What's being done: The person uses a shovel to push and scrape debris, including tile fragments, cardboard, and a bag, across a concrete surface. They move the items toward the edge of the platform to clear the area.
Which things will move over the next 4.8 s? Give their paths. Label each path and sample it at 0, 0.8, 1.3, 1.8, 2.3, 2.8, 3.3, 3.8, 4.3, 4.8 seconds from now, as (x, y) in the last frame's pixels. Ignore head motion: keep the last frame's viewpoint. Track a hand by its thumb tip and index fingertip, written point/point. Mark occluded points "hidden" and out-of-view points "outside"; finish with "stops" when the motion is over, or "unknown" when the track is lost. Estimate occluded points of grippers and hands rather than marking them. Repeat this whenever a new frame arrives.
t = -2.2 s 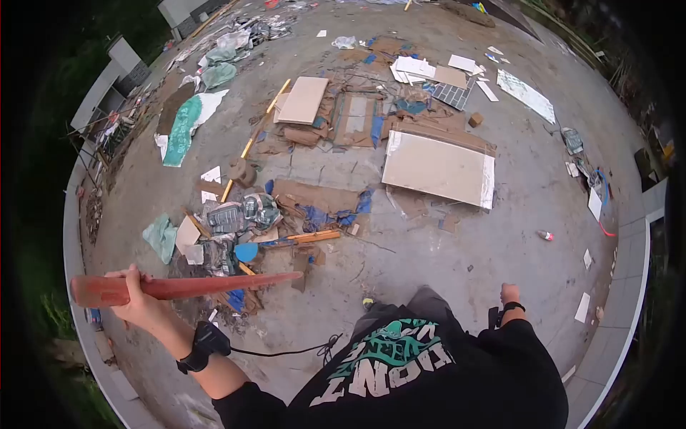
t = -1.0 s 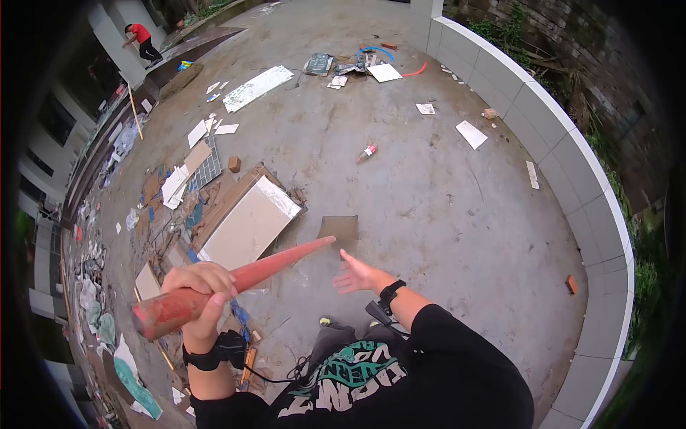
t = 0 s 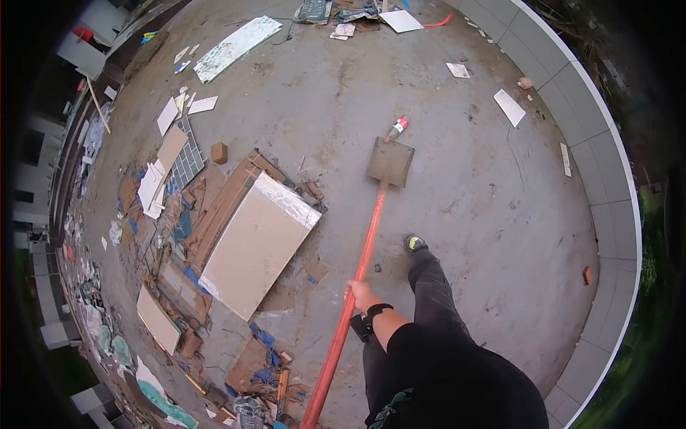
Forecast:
shovel with red handle: (360, 273) (426, 169) (402, 361) outside (431, 403) (457, 210) (408, 70) (346, 2) outside outside
plastic bottle with red label: (398, 129) (394, 41) (247, 329) outside hidden hidden hidden hidden hidden hidden
left hand: (318, 428)/(313, 426) (432, 362)/(423, 362) (504, 418)/(499, 416) (523, 421)/(523, 419) outside (473, 375)/(449, 372) (507, 142)/(478, 150) outside/(352, 3) outside outside
right hand: (347, 281)/(348, 283) (422, 214)/(423, 215) (413, 361)/(413, 356) outside/(400, 424) (403, 367)/(407, 367) (420, 224)/(416, 224) (369, 122)/(370, 130) (330, 34)/(333, 38) outside outside

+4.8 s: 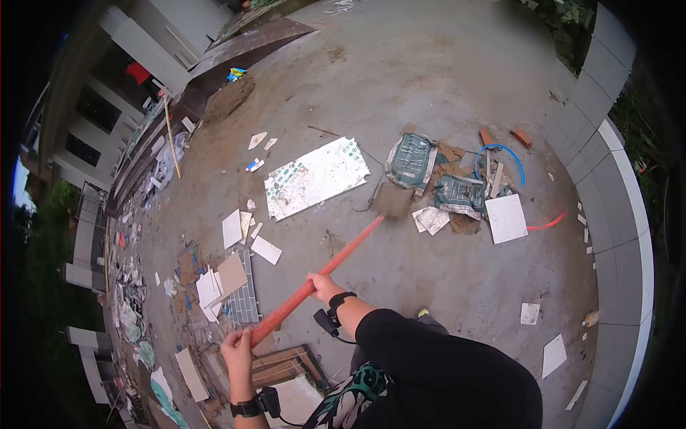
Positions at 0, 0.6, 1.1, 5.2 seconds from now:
shovel with red handle: (325, 272) (267, 212) (275, 132) hidden
left hand: (249, 332)/(246, 333) (200, 239)/(201, 247) (197, 90)/(196, 94) unknown
right hand: (308, 274)/(310, 275) (280, 226)/(282, 222) (318, 156)/(320, 156) unknown

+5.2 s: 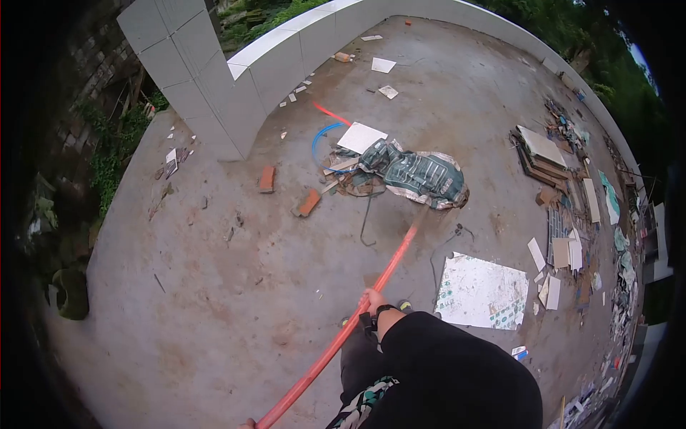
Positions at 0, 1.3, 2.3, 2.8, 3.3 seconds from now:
shovel with red handle: hidden (529, 256) (581, 170) (612, 138) (577, 136)
green cement bag: hidden (582, 273) (620, 192) (639, 119) (618, 95)

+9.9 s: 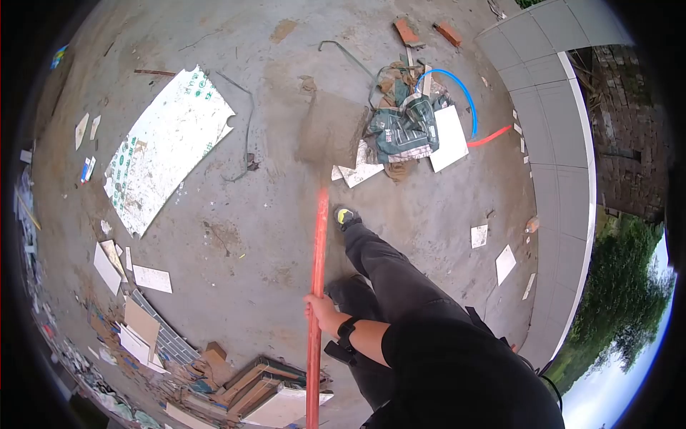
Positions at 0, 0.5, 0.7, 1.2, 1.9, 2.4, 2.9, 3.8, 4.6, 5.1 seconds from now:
shovel with red handle: hidden (363, 293) (418, 412) (435, 391) (374, 384) (436, 307) (394, 330) (390, 298) (323, 212) (300, 182)
green cement bag with pink markings: (405, 129) (405, 129) (405, 129) (405, 129) (417, 58) (378, 38) (378, 38) (378, 38) (378, 38) (293, 21)

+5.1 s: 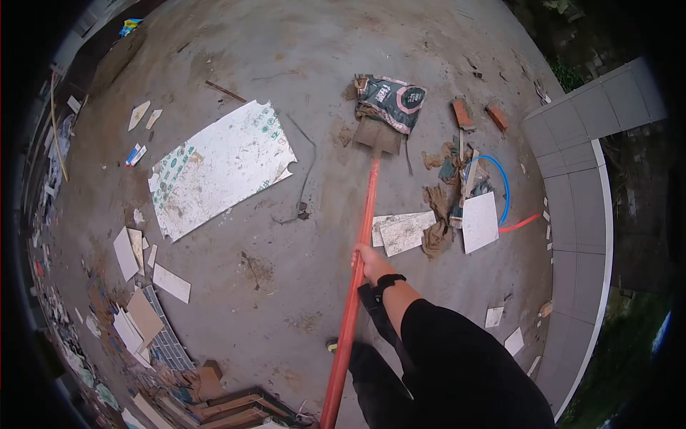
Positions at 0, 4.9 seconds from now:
shovel with red handle: (362, 247) outside
left hand: outside/(324, 428) outside
right hand: (354, 247)/(356, 251) outside

